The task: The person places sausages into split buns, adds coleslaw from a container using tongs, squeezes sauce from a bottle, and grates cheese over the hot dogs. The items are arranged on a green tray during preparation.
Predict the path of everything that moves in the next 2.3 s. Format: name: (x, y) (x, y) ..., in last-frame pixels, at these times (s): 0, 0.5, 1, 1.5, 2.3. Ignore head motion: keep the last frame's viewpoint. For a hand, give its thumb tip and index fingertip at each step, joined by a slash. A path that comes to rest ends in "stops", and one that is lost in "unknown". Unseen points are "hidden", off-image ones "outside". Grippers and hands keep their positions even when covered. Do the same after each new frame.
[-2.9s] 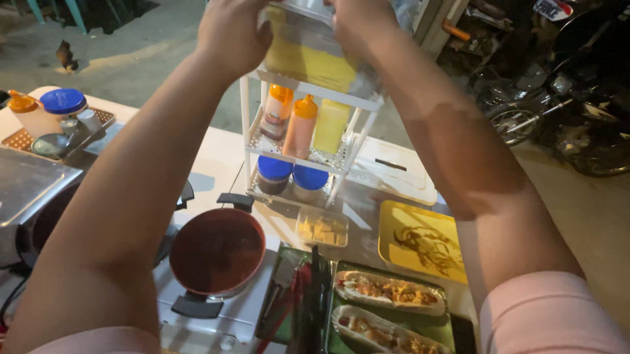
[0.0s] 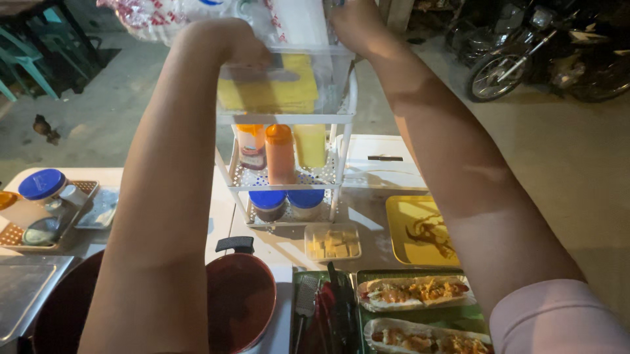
clear plastic glove: hidden hidden hidden (237, 29) (251, 55)
left hand: (265, 68)/(261, 61) (264, 72)/(252, 62) (258, 66)/(251, 66) (230, 12)/(224, 17) (169, 36)/(145, 13)

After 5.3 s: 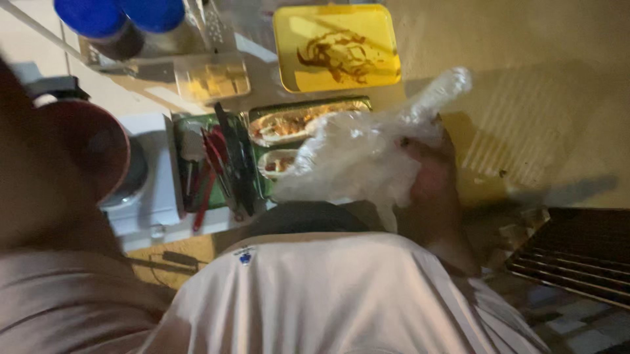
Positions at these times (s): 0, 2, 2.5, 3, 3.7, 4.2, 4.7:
clear plastic glove: (369, 152) (378, 134) (364, 136) (370, 149) (349, 134) (318, 155) (317, 125)
right hand: (412, 148)/(412, 114) (402, 127)/(409, 117) (390, 131)/(400, 117) (402, 136)/(401, 128) (366, 121)/(370, 107) (359, 107)/(352, 99) (361, 102)/(356, 105)

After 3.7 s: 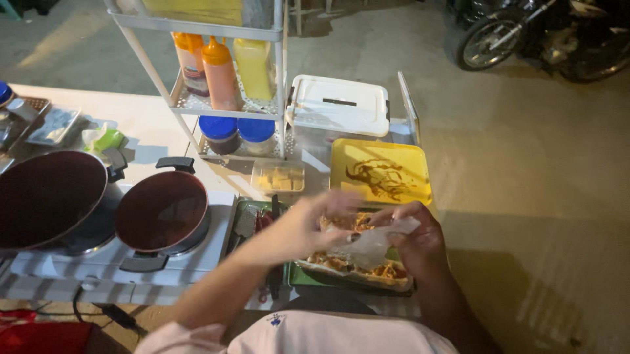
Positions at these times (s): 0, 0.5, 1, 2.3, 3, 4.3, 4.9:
clear plastic glove: (379, 239) (350, 252) (353, 228) (383, 215) (394, 210) (409, 227) hidden
left hand: (338, 234)/(345, 200) (325, 237)/(326, 240) (333, 229)/(326, 227) (366, 249)/(366, 228) (395, 269)/(391, 253) (422, 315)/(427, 305) (340, 285)/(344, 267)
right hand: (395, 232)/(400, 221) (390, 220)/(385, 213) (392, 217)/(388, 219) (412, 224)/(395, 200) (419, 217)/(397, 208) (452, 196)/(409, 170) (356, 179)/(361, 187)

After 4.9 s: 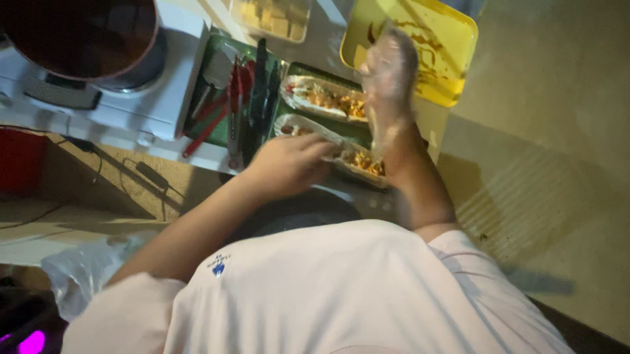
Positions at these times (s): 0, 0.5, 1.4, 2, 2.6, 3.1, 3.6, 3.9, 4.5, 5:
metal hand grater: (220, 67) (220, 67) hidden hidden (221, 70) (217, 78) (299, 114) (306, 117) (320, 115) (308, 120)
yellow cheese cube: hidden hidden hidden hidden hidden (404, 98) (358, 135) (332, 125) (334, 103) (314, 118)
left hand: (325, 170)/(336, 151) (253, 152)/(259, 134) (266, 39)/(260, 1) unknown
right hand: (384, 34)/(386, 48) (290, 26)/(249, 2) unknown

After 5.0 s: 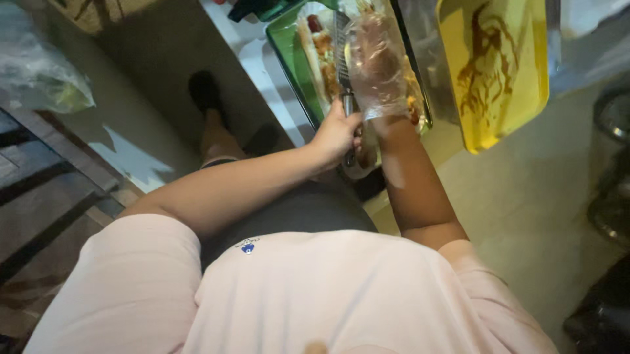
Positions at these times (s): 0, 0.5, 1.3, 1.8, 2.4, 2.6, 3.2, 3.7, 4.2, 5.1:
metal hand grater: (343, 51) (346, 40) (341, 23) (354, 28) (364, 22) (362, 24) (349, 34) (358, 22) (348, 26) (353, 34)
yellow cheese cube: (350, 54) (352, 47) (363, 40) (380, 32) (380, 45) (383, 38) (350, 49) outside hidden hidden
left hand: (363, 117)/(360, 103) (368, 109)/(364, 103) (361, 90)/(362, 88) (365, 93)/(359, 82) (364, 96)/(351, 86) (361, 94)/(347, 82) (369, 98)/(365, 89) (371, 96)/(362, 75) (366, 93)/(350, 57) (371, 97)/(352, 67)
right hand: (358, 36)/(366, 8) (357, 34)/(365, 21) (366, 17)/(371, 14) (390, 8)/(395, 16) (377, 34)/(380, 37) (373, 22)/(379, 18) (354, 30)/(359, 23) outside outside outside

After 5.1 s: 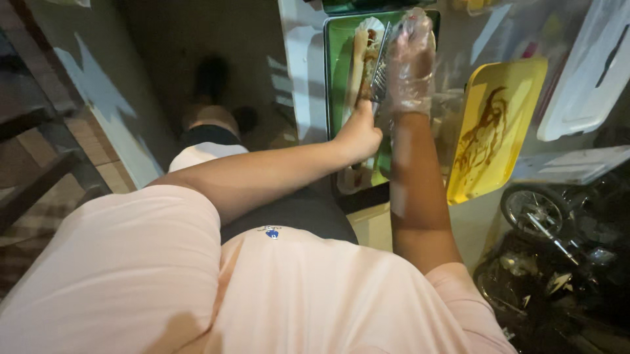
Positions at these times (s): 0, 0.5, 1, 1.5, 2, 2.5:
metal hand grater: (381, 64) (377, 64) (374, 56) (380, 59) (379, 49) (375, 52)
left hand: (375, 125)/(368, 92) (369, 130)/(364, 99) (380, 115)/(373, 97) (382, 116)/(376, 100) (387, 111)/(380, 95) (381, 117)/(382, 94)
right hand: (393, 33)/(406, 15) (404, 22)/(416, 2) unknown

